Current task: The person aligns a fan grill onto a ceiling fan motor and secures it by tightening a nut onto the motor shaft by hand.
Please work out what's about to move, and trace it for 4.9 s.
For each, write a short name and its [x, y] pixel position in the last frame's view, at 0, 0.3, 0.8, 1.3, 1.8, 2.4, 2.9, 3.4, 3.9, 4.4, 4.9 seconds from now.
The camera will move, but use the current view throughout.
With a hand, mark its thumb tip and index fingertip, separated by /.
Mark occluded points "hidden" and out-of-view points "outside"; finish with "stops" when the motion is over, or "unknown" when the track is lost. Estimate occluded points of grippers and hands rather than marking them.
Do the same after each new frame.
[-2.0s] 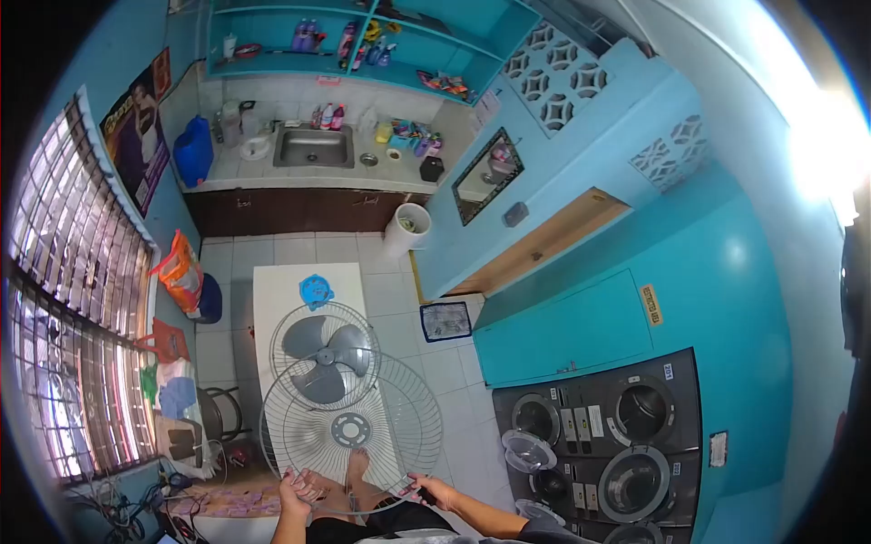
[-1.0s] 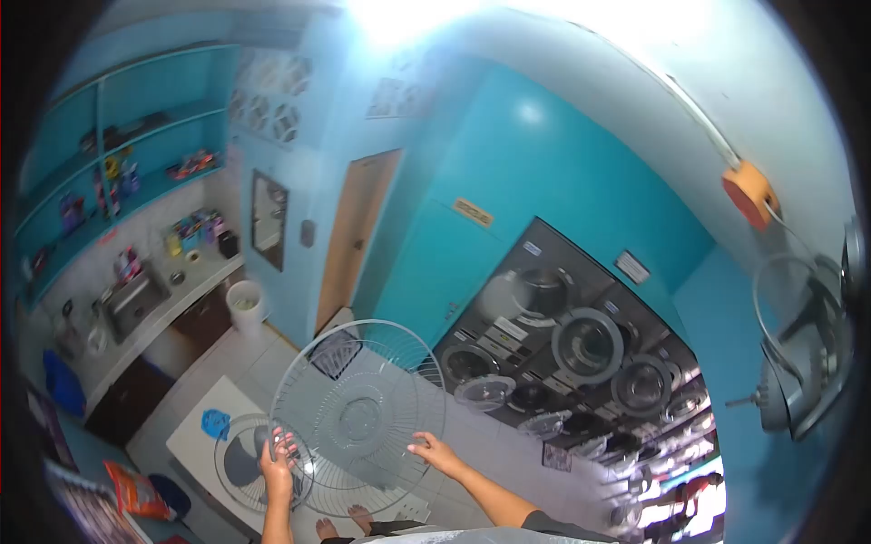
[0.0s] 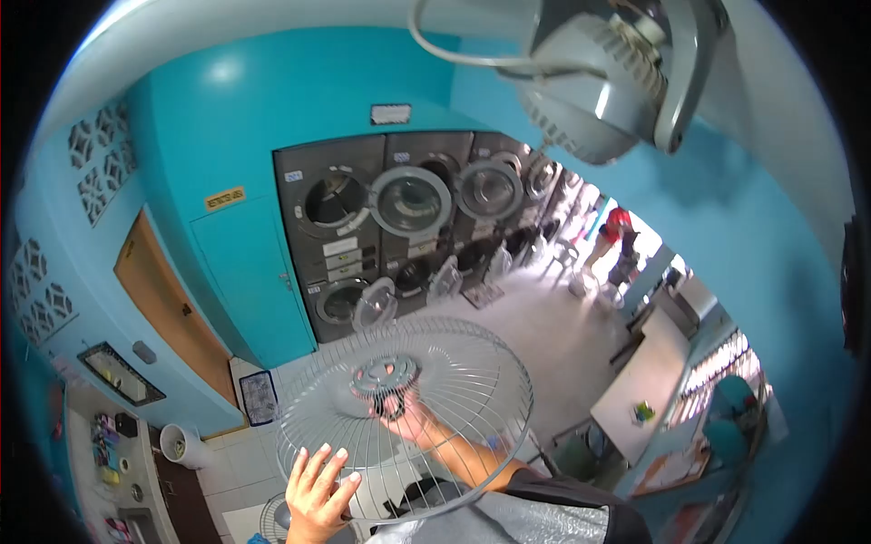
round wire fan grill: [401, 408] [441, 370] [490, 301] [493, 249] [484, 220] [490, 192] [490, 180] [491, 174] [514, 163] [515, 168] [516, 173]
black plastic ring nut: [389, 404] [439, 372] [488, 308] [502, 260] [498, 222] [510, 195] [520, 188] [526, 184] [516, 210] [508, 238] hidden
left hand: [346, 488]/[354, 476] [380, 463]/[391, 462] [335, 377]/[341, 347] [310, 310]/[330, 269] [315, 266]/[336, 228] [312, 201]/[338, 156] [307, 181]/[337, 137] [337, 225]/[395, 128] [352, 241]/[385, 112] unknown
right hand: [405, 373]/[383, 377] [472, 336]/[436, 319] [536, 279]/[501, 252] [562, 229]/[518, 194] [522, 183]/[499, 169] [553, 170]/[521, 145] [568, 179]/[521, 148] [574, 182]/[524, 144] [547, 183]/[524, 186] [515, 245]/[497, 222] [489, 168]/[496, 136]

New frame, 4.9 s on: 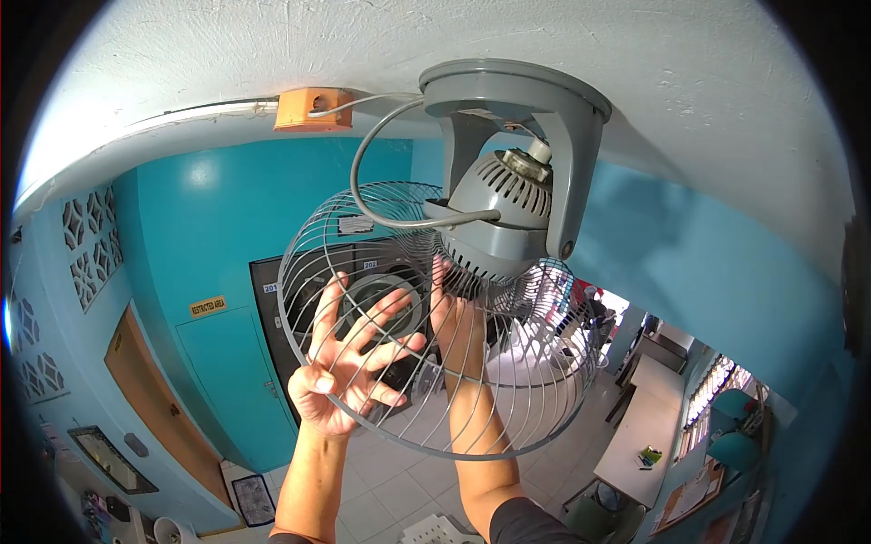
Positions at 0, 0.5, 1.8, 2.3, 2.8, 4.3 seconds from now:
right hand: [436, 290]/[438, 262] [490, 281]/[465, 260] [487, 271]/[459, 256] [456, 269]/[437, 262] [448, 298]/[454, 271] [463, 272]/[453, 267]

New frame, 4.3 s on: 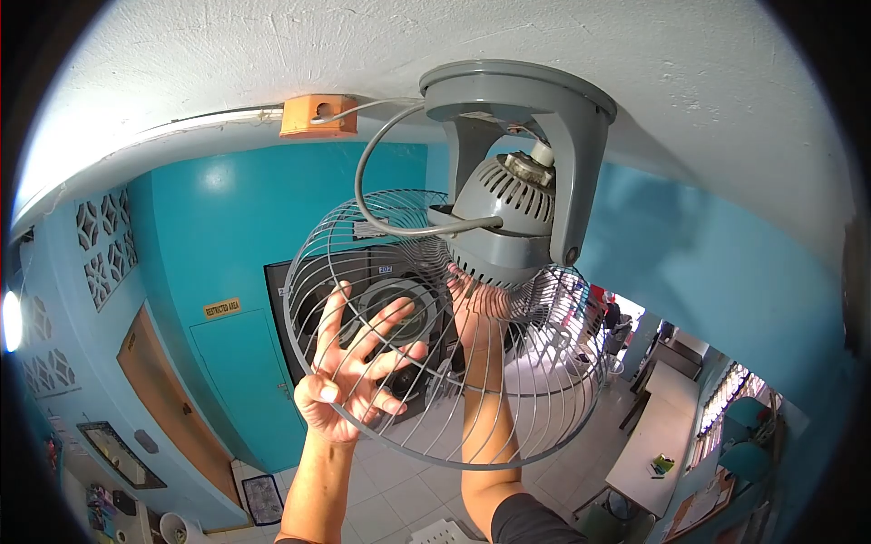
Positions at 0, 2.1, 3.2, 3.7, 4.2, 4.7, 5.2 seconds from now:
right hand: [472, 278]/[462, 273] [474, 294]/[471, 279] [469, 297]/[473, 271] [469, 295]/[464, 282] [462, 292]/[473, 275] [490, 264]/[468, 253] [460, 299]/[478, 285]

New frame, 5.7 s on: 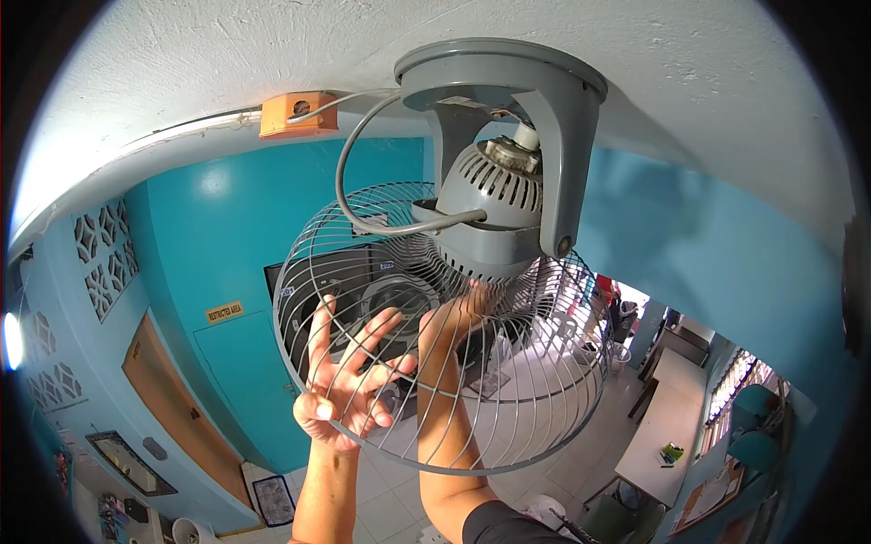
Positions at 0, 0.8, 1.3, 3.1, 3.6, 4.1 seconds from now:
right hand: [443, 300]/[458, 285] [454, 287]/[465, 266] [457, 286]/[461, 261] [452, 289]/[449, 275] [480, 284]/[466, 279] [474, 291]/[472, 283]

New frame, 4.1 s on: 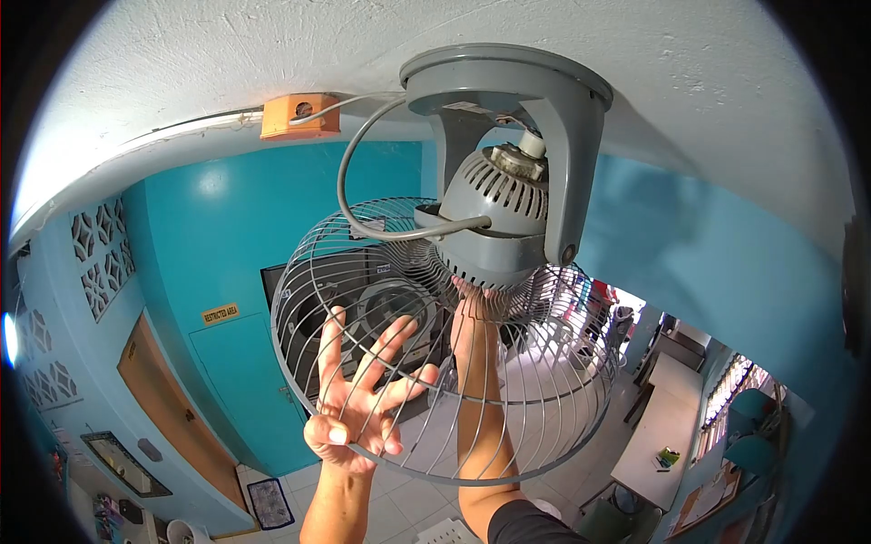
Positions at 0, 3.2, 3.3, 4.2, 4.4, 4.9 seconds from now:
right hand: [476, 298]/[474, 289] [461, 304]/[468, 286] [459, 296]/[466, 277] [456, 308]/[465, 289] [457, 308]/[467, 294] [444, 288]/[448, 274]

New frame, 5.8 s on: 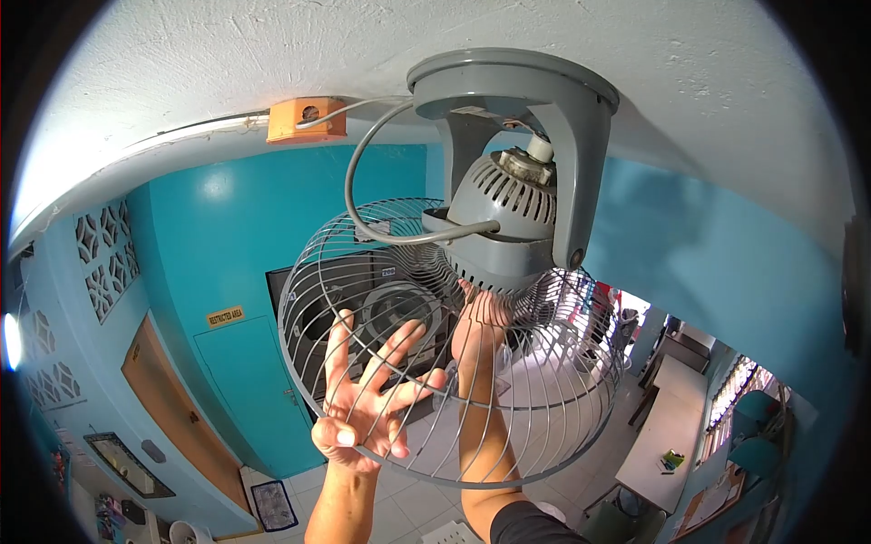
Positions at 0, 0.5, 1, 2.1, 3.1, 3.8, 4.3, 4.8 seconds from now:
right hand: [477, 311]/[476, 286] [481, 299]/[475, 279] [484, 299]/[475, 297] [470, 294]/[458, 278] [462, 304]/[474, 288] [481, 296]/[472, 276] [502, 307]/[487, 289] [497, 268]/[460, 263]

